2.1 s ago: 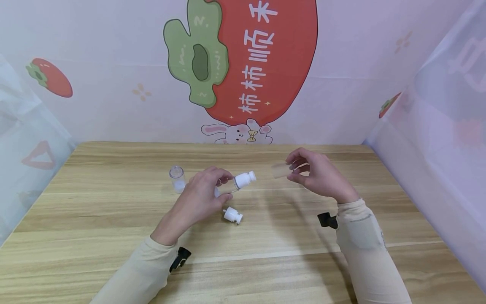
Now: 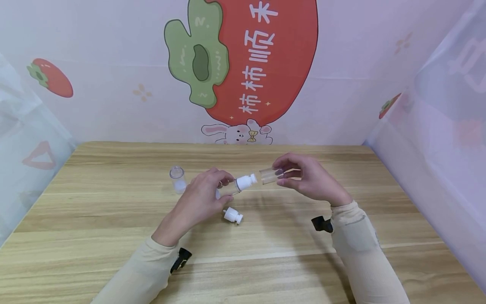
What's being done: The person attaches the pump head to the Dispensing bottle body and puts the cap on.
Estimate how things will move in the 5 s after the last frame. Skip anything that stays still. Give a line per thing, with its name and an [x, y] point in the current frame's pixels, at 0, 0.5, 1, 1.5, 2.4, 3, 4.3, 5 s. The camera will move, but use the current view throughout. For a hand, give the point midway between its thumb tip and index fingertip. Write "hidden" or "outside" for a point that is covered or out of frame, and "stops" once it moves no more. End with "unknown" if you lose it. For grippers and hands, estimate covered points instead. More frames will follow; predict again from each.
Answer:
clear plastic cap: [271, 176] [269, 177] [267, 178] [264, 180] [261, 183] [258, 184] [254, 186] [253, 185]
right hand: [272, 177] [270, 179] [268, 180] [265, 182] [262, 185] [260, 186] [254, 188] [252, 188]

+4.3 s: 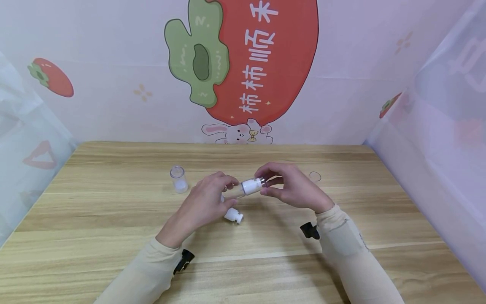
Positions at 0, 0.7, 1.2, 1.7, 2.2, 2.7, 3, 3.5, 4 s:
right hand: [254, 188] [253, 188] [253, 187] [253, 186] [253, 186] [251, 185] [250, 185] [254, 182] [257, 175]

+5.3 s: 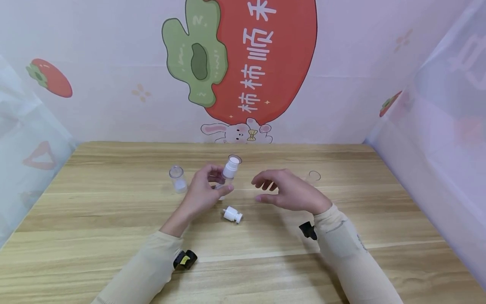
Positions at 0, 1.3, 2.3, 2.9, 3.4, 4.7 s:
clear plastic cap: [232, 165] [227, 175] stops
left hand: [224, 179] [224, 186] [219, 182] [199, 164] [182, 161] [180, 178]
right hand: [251, 195] [248, 200] [244, 204] [241, 209] [239, 212] [231, 212]

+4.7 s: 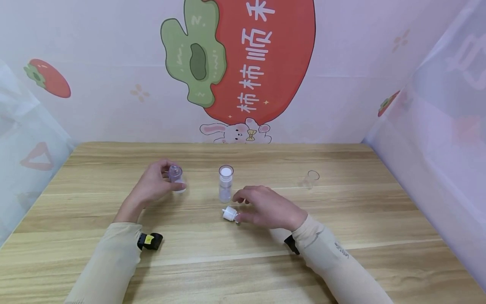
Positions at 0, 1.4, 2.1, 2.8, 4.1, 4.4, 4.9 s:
clear bottle body: [177, 178] [180, 174] [181, 173] [183, 168] [195, 167] [200, 171] [209, 177]
white pump head: [232, 215] [231, 217] [232, 218] [232, 216] [243, 200] [245, 196] [250, 193]
left hand: [179, 178] [181, 174] [184, 172] [186, 168] [198, 168] [204, 173] [212, 181]
right hand: [230, 212] [226, 222] [226, 222] [227, 221] [238, 205] [241, 202] [243, 199]

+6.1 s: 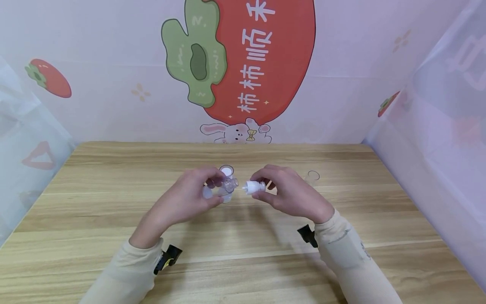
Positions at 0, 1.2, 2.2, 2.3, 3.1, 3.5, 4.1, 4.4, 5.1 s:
white pump head: [254, 187] [256, 182] [255, 176] [255, 176] [251, 180] stops
right hand: [249, 192] [250, 187] [249, 180] [249, 181] [246, 184] [245, 185] stops

